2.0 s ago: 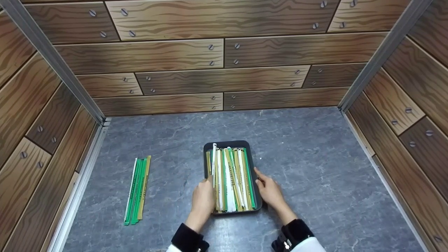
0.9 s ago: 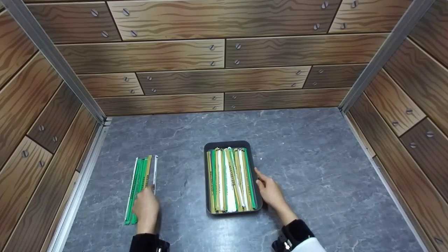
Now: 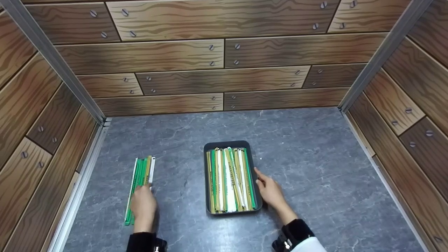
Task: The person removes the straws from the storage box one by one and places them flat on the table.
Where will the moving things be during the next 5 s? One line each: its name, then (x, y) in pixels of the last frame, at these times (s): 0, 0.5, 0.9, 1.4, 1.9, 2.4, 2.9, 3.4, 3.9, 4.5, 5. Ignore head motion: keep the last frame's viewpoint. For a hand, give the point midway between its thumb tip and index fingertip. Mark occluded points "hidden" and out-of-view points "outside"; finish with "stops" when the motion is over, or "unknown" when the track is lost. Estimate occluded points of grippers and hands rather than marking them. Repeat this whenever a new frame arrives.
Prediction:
yellow paper-wrapped straw: hidden hidden hidden hidden hidden (222, 177) (217, 173) (204, 168) (167, 174) (158, 183) (153, 186)
left hand: (160, 189) (221, 187) (232, 190) (230, 191) (229, 190) (226, 188) (223, 184) (212, 182) (177, 186) (167, 195) (162, 197)

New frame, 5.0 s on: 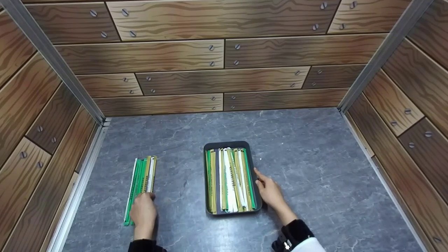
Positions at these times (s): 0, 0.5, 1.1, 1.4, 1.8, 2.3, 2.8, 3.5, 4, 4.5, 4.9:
left hand: (162, 198) (158, 199) (179, 188) (200, 181) (210, 176) (212, 176) stops
right hand: (261, 176) (261, 176) (261, 176) (261, 176) (261, 176) (261, 176) (260, 175) (242, 192) (241, 194) (241, 190) (244, 185)

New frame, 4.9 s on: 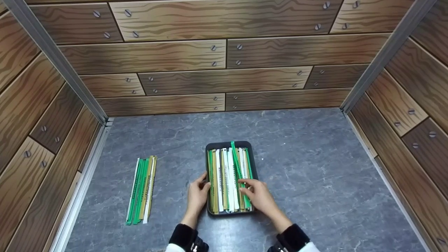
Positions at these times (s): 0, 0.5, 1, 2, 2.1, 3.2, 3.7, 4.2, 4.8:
green paper-wrapped straw: (240, 174) (260, 169) (286, 172) (297, 174) stops
right hand: (246, 186) (267, 179) (289, 179) (299, 177) (294, 176) (236, 194) (239, 192) (243, 188) (243, 185)

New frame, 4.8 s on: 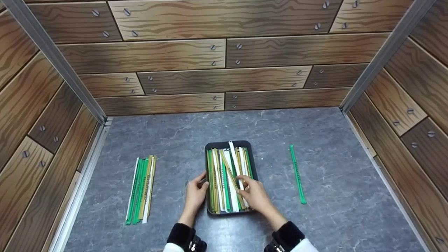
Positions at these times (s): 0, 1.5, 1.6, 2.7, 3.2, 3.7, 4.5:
white paper-wrapped straw: (237, 172) (292, 175) stops
right hand: (243, 185) (297, 183) (298, 183) (257, 184) (243, 188) stops

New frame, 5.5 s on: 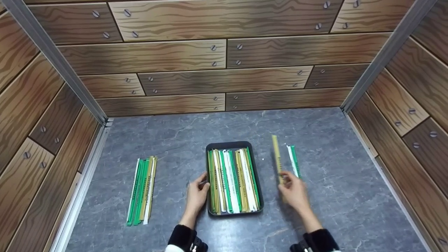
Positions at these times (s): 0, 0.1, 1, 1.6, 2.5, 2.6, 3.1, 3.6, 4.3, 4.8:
yellow paper-wrapped straw: (279, 167) (286, 170) (301, 172) stops
white paper-wrapped straw: hidden hidden hidden hidden (245, 178) (245, 178) (246, 177) (244, 173) (272, 154) (304, 160)
right hand: (285, 180) (291, 180) (308, 182) (298, 178) (250, 195) (250, 196) (251, 195) (250, 192) (279, 172) (311, 175)

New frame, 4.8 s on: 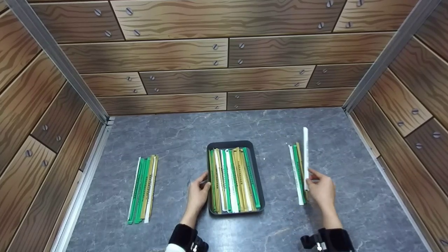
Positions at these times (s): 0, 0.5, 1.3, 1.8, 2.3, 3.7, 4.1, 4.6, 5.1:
white paper-wrapped straw: (306, 160) (308, 171) stops
green paper-wrapped straw: hidden hidden hidden hidden hidden (236, 175) (235, 173) (264, 164) (286, 170)
right hand: (313, 175) (317, 184) (315, 182) (270, 181) (238, 194) (240, 197) (242, 188) (271, 179) (295, 183)

